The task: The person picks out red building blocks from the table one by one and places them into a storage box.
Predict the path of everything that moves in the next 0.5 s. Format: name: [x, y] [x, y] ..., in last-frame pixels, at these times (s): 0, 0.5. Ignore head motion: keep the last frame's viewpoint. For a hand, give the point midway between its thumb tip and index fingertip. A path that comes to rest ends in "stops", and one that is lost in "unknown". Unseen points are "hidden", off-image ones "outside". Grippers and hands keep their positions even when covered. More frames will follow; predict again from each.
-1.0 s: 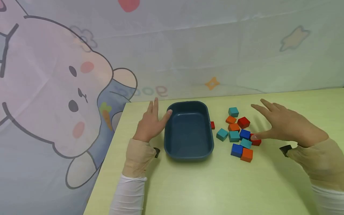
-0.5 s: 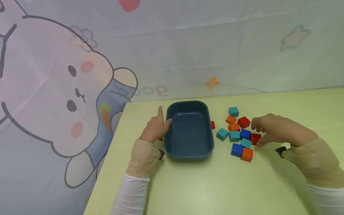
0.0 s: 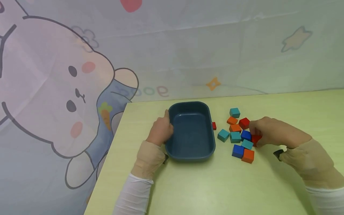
red block: [256, 140] [242, 118]
right hand: [253, 140] [238, 119]

